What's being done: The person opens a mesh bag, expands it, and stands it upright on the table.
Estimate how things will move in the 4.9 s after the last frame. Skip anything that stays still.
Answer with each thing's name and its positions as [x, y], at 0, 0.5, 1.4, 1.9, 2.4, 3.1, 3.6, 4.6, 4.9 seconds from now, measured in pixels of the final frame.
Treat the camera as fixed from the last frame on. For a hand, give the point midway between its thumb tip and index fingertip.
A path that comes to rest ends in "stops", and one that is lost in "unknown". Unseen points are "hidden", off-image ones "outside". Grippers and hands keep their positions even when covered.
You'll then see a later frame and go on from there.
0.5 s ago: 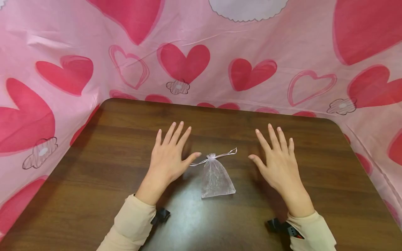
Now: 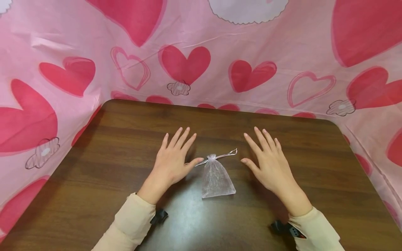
sheer mesh drawstring bag: [217, 180] [217, 180] [217, 180] [218, 181] [222, 187] [227, 176] [223, 178] stops
right hand: [244, 148] [229, 154] [217, 158] [215, 161] [218, 165] [229, 155] [230, 157] stops

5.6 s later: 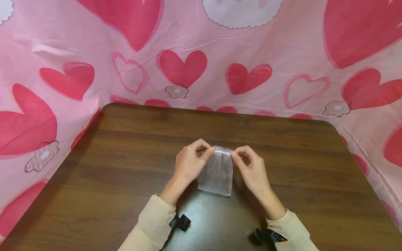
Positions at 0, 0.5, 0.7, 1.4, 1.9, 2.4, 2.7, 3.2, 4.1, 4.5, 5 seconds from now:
sheer mesh drawstring bag: [217, 172] [219, 170] [219, 169] [219, 170] [219, 171] [222, 167] [224, 168] [219, 169] [220, 162] [226, 159] [224, 151]
right hand: [233, 155] [237, 154] [237, 154] [238, 156] [240, 157] [240, 157] [241, 156] [241, 157] [237, 155] stops

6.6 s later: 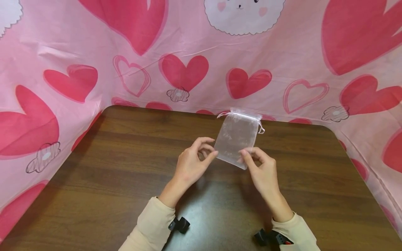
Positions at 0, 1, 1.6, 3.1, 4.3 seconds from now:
sheer mesh drawstring bag: [237, 139] [233, 149] [223, 157] [228, 174] [228, 165]
left hand: [216, 148] [217, 155] [214, 152] [222, 158] [222, 162]
right hand: [242, 153] [242, 154] [245, 150] [234, 162] [238, 155]

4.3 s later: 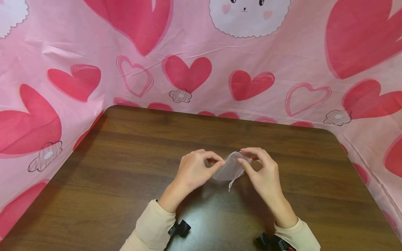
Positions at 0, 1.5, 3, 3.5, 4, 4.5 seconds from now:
right hand: [241, 157] [233, 165] stops

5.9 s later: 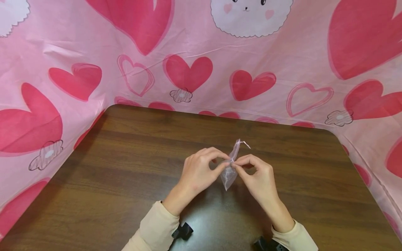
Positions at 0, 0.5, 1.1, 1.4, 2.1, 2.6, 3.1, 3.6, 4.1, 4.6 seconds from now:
sheer mesh drawstring bag: [229, 169] [227, 170] [230, 169] [227, 165] [228, 169] [226, 165] [224, 163] stops
left hand: [230, 163] [225, 160] [226, 163] [222, 162] [229, 163] [224, 161] [222, 160] [227, 163] [222, 161] [225, 165]

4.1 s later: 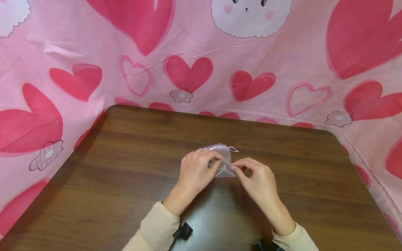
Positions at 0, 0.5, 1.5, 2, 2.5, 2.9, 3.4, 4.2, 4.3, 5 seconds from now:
sheer mesh drawstring bag: [222, 161] [223, 163] [226, 168] [225, 175] [225, 173] [227, 175] [224, 176] [225, 174] [225, 173] [229, 173]
left hand: [222, 161] [225, 165] [220, 157] [227, 164] [224, 162] [231, 168] [226, 163] [224, 163] [222, 162] [230, 167]

